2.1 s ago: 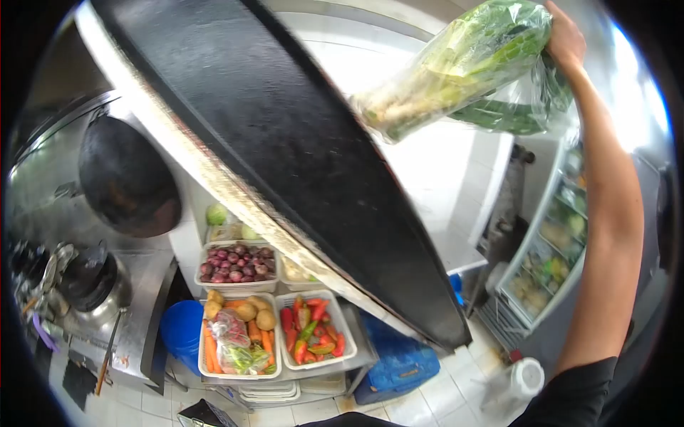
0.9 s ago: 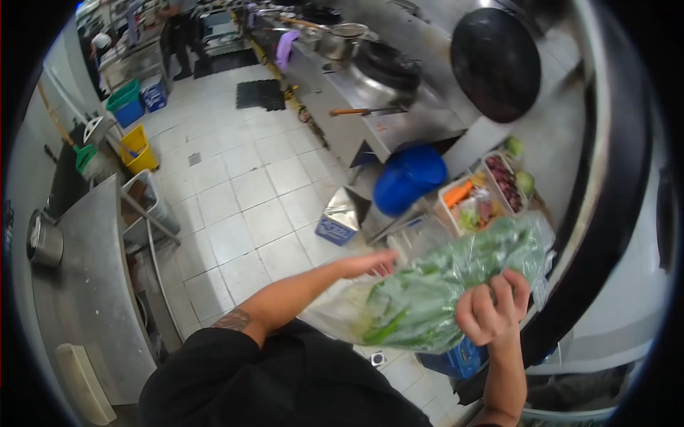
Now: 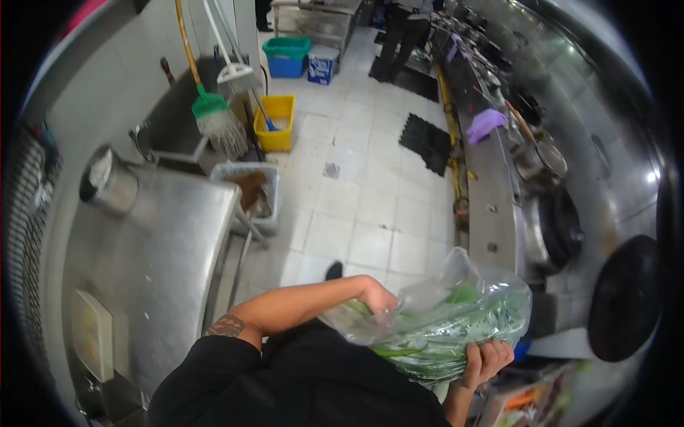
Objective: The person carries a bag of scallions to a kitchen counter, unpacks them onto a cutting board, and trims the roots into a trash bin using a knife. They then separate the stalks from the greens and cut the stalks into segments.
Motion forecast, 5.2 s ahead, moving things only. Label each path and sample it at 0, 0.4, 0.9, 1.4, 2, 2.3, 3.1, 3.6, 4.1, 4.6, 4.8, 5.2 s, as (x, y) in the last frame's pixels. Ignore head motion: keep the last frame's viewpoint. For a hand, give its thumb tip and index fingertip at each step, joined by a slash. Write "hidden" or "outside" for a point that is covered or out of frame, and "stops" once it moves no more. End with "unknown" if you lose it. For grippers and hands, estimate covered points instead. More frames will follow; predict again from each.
clear plastic bag: (438, 322) (392, 125) (355, 72) (369, 37) (306, 23) (299, 16) (229, 19) (220, 7) (222, 6) outside outside outside
bunch of scallions: (422, 331) (384, 138) (355, 83) (368, 41) (312, 26) (302, 19) (235, 20) (221, 9) (228, 8) outside outside outside
left hand: (383, 333)/(394, 331) (356, 225)/(364, 224) (353, 115)/(359, 116) (358, 78)/(361, 80) (326, 56)/(326, 56) (312, 42)/(310, 42) (254, 39)/(250, 40) (231, 22)/(230, 23) (198, 36)/(203, 37) (226, 18)/(232, 19) (228, 18)/(234, 18) outside/(297, 0)
right hand: (468, 345)/(474, 342) (402, 103)/(427, 74) (386, 47)/(403, 42) (372, 48)/(367, 44) (341, 8)/(335, 1) (325, 8)/(321, 3) outside outside outside outside outside outside

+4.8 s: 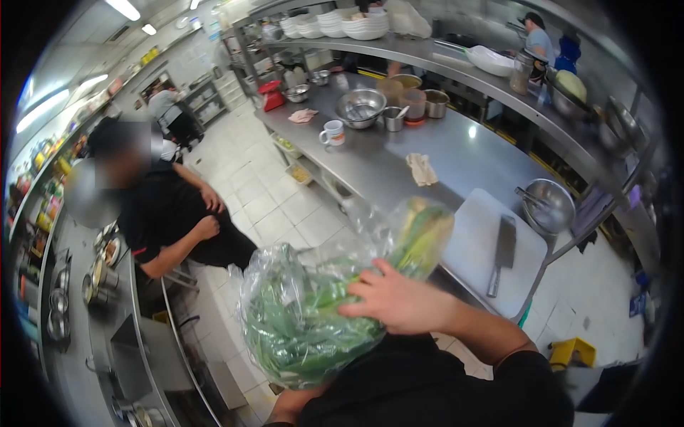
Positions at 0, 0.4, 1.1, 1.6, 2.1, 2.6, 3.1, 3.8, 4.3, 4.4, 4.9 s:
clear plastic bag: (331, 299) (397, 201) (408, 186) (399, 171) (388, 176) (384, 164) (392, 168) (387, 177) (387, 182) (387, 181) (400, 168)
bunch of scallions: (342, 296) (406, 196) (409, 185) (403, 170) (393, 179) (392, 167) (394, 174) (392, 178) (402, 189) (401, 186) (398, 171)
left hand: (319, 409)/(321, 391) (415, 246)/(412, 233) (390, 187)/(389, 186) (389, 144)/(389, 147) (388, 205)/(392, 188) (399, 175)/(398, 178) (384, 145)/(388, 142) (376, 144)/(376, 140) (412, 156)/(414, 155) (411, 151)/(411, 151) (390, 120)/(388, 124)
right hand: (383, 316)/(346, 311) (420, 185)/(402, 176) (426, 178)/(418, 169) (412, 189)/(417, 177) (424, 204)/(428, 191) (402, 193)/(416, 176) (453, 197)/(463, 190) (442, 210)/(448, 202) (433, 168)/(433, 165) (436, 166)/(436, 166) (478, 192)/(474, 193)

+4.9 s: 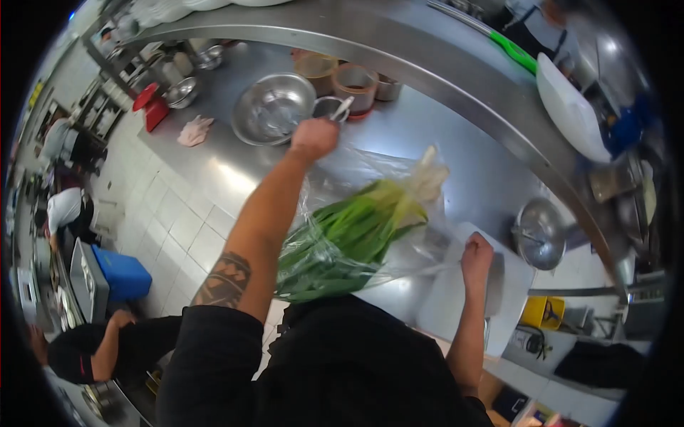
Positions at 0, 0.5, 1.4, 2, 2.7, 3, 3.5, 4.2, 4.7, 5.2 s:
clear plastic bag: (361, 226) (359, 227) (344, 222) (364, 220) (350, 226) (360, 223) (373, 219) (373, 223) (374, 220) (376, 226)
bunch of scallions: (358, 226) (371, 228) (361, 232) (373, 224) (351, 223) (360, 229) (368, 229) stops
left hand: (329, 133)/(325, 137) (365, 201)/(373, 183) (393, 226)/(378, 193) (386, 225)/(389, 196) (402, 232)/(414, 211) (387, 236)/(399, 206) (391, 231)/(386, 207) (382, 229)/(385, 195) (380, 229)/(381, 200) (373, 242)/(384, 210)
right hand: (470, 246)/(465, 246) (444, 243)/(443, 233) (378, 232)/(379, 232) (457, 202)/(477, 178) (450, 226)/(464, 215) (436, 239)/(442, 232) (475, 209)/(479, 203) (482, 207)/(480, 202) (484, 194)/(479, 190) (485, 185)/(469, 181)

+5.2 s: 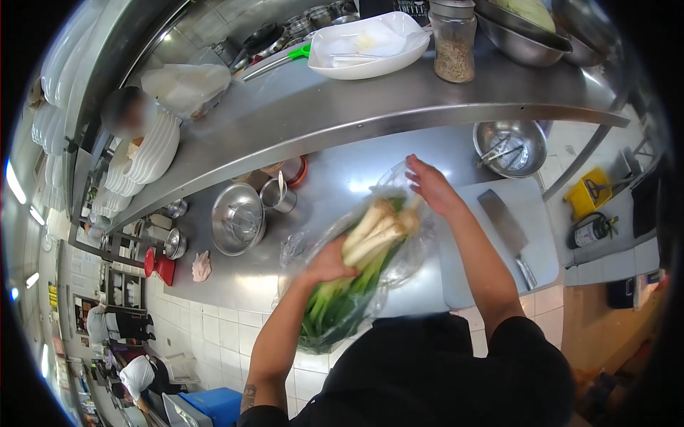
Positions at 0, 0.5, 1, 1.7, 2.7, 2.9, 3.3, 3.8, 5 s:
bunch of scallions: (347, 267) (345, 266) (349, 267) (339, 251) (518, 220) (506, 225) (511, 224) (509, 227) (514, 223)
steel cleaver: (507, 232) (507, 232) (507, 232) (507, 232) (565, 258) (590, 257) (586, 224) (589, 225) (548, 245)
left hand: (358, 272)/(353, 240) (355, 266)/(347, 234) (369, 260)/(349, 226) (356, 238)/(335, 203) (545, 232)/(557, 207) (534, 231)/(538, 218) stops
right hand: (413, 156)/(405, 162) (366, 248)/(364, 241) (362, 246)/(363, 236) (462, 251)/(466, 237) (561, 279)/(566, 271) (579, 279)/(579, 282) (586, 253)/(586, 258) (594, 251)/(594, 253) (549, 261)/(549, 259)

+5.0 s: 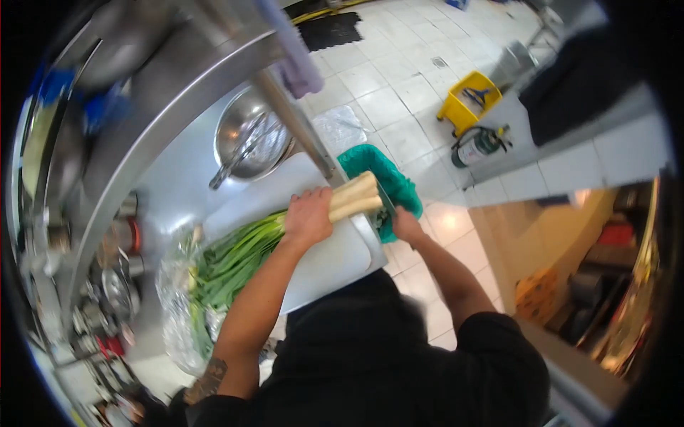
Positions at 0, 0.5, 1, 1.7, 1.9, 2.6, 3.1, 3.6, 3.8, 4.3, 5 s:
steel cleaver: (387, 203) (393, 221) (395, 210) (421, 209) (409, 212) (375, 215) (399, 197) (419, 191) (416, 190) (409, 197) (394, 198)
left hand: (322, 216)/(325, 199) (319, 220)/(325, 193) (314, 193)/(315, 178) (318, 191)/(312, 182) (314, 190)/(307, 179) (307, 186)/(299, 180) (308, 187)/(299, 181) (322, 207)/(313, 192) (322, 225)/(319, 201) (331, 243)/(329, 224) (330, 246)/(331, 227)
right hand: (394, 220)/(397, 215) (389, 240)/(394, 237) (398, 233)/(401, 240) (431, 244)/(434, 245) (422, 249)/(426, 251) (391, 253)/(398, 248) (416, 237)/(423, 234) (431, 222)/(439, 222) (424, 222)/(431, 220) (428, 227)/(434, 216) (420, 228)/(425, 217)

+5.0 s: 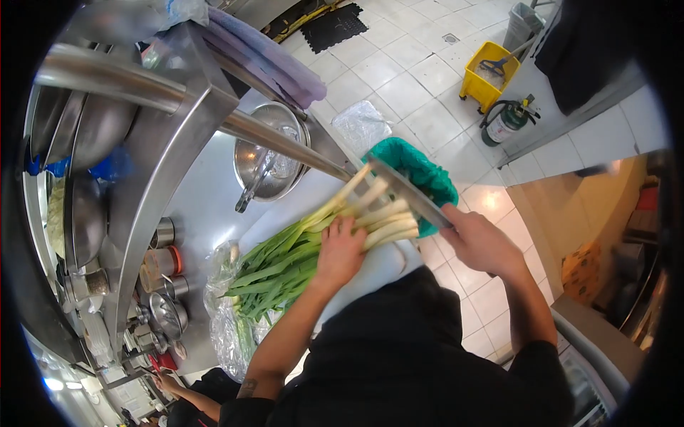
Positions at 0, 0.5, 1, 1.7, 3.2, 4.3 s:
bunch of scallions: (312, 239) (314, 239) (313, 240) (312, 241) (305, 251) (264, 271)
steel cleaver: (417, 202) (442, 194) (438, 227) (431, 215) (456, 222) (434, 201)
left hand: (362, 253)/(361, 234) (356, 252)/(356, 234) (347, 236)/(340, 223) (355, 238)/(346, 214) (361, 250)/(356, 210) (299, 254)/(288, 230)
right hand: (447, 231)/(451, 218) (465, 228)/(471, 220) (455, 252)/(458, 249) (439, 248)/(444, 241) (460, 252)/(461, 247) (450, 238)/(452, 223)

